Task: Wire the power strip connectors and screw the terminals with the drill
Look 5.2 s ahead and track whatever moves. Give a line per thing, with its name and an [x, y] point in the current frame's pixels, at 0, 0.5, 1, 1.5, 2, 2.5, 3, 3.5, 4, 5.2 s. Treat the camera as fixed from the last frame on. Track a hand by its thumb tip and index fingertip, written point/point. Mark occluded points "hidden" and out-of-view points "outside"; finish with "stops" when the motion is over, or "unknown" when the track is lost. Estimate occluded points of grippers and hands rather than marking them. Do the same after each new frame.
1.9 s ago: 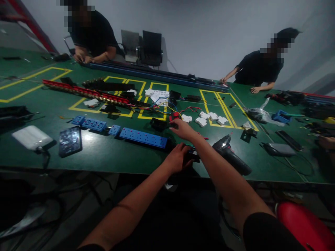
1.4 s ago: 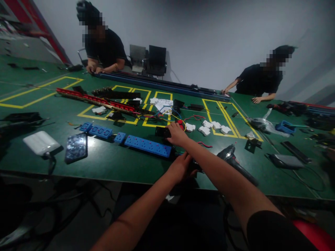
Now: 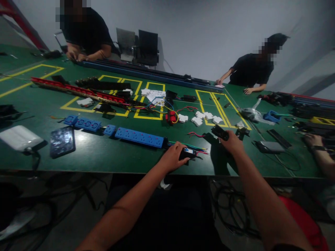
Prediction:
black plastic terminal housing: [220, 132] [220, 137] [220, 137] [219, 142] [218, 150] stops
left hand: [189, 159]/[187, 147] [183, 157]/[185, 146] [180, 154]/[184, 145] [180, 155]/[183, 147] [182, 155]/[183, 147] [189, 143]/[186, 148] [191, 145]/[189, 143] [193, 145]/[190, 146] [194, 146]/[198, 147] [194, 145]/[197, 145]
right hand: [221, 138]/[226, 131] [222, 141]/[226, 135] [220, 141]/[225, 135] [217, 146]/[225, 143] [214, 158]/[220, 158] [225, 156]/[215, 142] [220, 155]/[218, 144] [216, 153]/[220, 144] [217, 150]/[221, 144] [221, 154]/[221, 144]

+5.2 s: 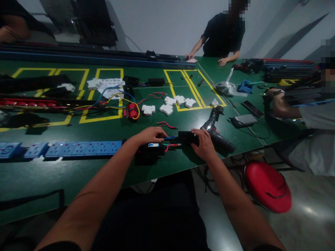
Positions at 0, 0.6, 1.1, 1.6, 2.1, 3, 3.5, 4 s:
black plastic terminal housing: [188, 138] [186, 138] [182, 138] [180, 137] [182, 138] [184, 137] stops
black and red cordless drill: [217, 137] [217, 137] [217, 137] [217, 137] [217, 137] [217, 137] [213, 137] [210, 128]
left hand: [162, 140]/[167, 138] [163, 140]/[167, 138] [163, 140]/[167, 138] [163, 140]/[168, 139] [162, 140]/[167, 139] [149, 125]/[151, 126] [74, 121]/[67, 122] [70, 126]/[73, 124]
right hand: [193, 142]/[191, 133] [190, 142]/[188, 134] [188, 142]/[187, 139] [188, 142]/[184, 139] [188, 142]/[187, 141] [194, 141]/[190, 131] [204, 134]/[203, 126] [210, 136]/[218, 126]

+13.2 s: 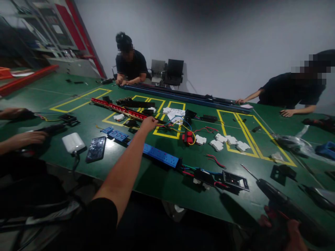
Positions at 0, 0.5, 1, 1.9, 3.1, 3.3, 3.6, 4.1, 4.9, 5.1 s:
black plastic terminal housing: [236, 182] [236, 182] [236, 182] [236, 182] [236, 182] [236, 182] [236, 182] [236, 182] [229, 173] [225, 173]
black and red cordless drill: hidden [278, 208] [289, 217] [290, 242] [260, 188] [260, 188] [259, 187] [258, 187] [263, 182] [251, 170]

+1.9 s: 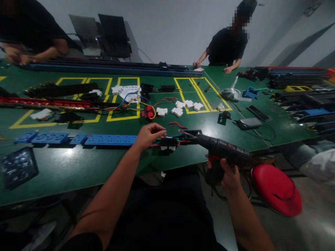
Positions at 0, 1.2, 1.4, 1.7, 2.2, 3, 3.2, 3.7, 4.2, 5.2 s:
black plastic terminal housing: [193, 135] [193, 135] [193, 135] [193, 135] [193, 135] [189, 129] [186, 131] [183, 129] stops
black and red cordless drill: [221, 155] [208, 131] [209, 131] [208, 131] [207, 131] [210, 126] [201, 120] [199, 121] [195, 123] [196, 123]
left hand: [166, 133]/[165, 131] [181, 142]/[179, 143] [180, 141]/[182, 142] [186, 140]/[182, 142] [190, 138]/[181, 143] [186, 137]/[177, 140] [184, 137]/[177, 140] [179, 137]/[176, 138] [178, 138]/[176, 138] [175, 135]/[172, 137]
right hand: [221, 158]/[213, 154] [210, 130]/[205, 129] [210, 129]/[205, 128] [210, 129]/[206, 128] [209, 128]/[205, 128] [208, 124]/[207, 123] [202, 120]/[198, 120] [200, 120]/[195, 120] [196, 121]/[191, 122] [195, 122]/[191, 122]

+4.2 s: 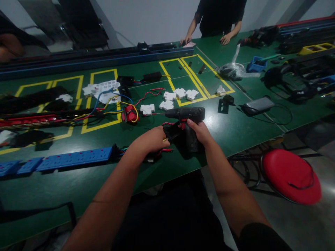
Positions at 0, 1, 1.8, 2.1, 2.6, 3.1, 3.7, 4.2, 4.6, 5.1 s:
left hand: [168, 142]/[167, 142] [166, 139]/[162, 142] [168, 140]/[165, 146] [167, 139]/[164, 143] [165, 136]/[164, 139] [165, 138]/[164, 139] [164, 137]/[164, 140] [161, 137]/[162, 138] stops

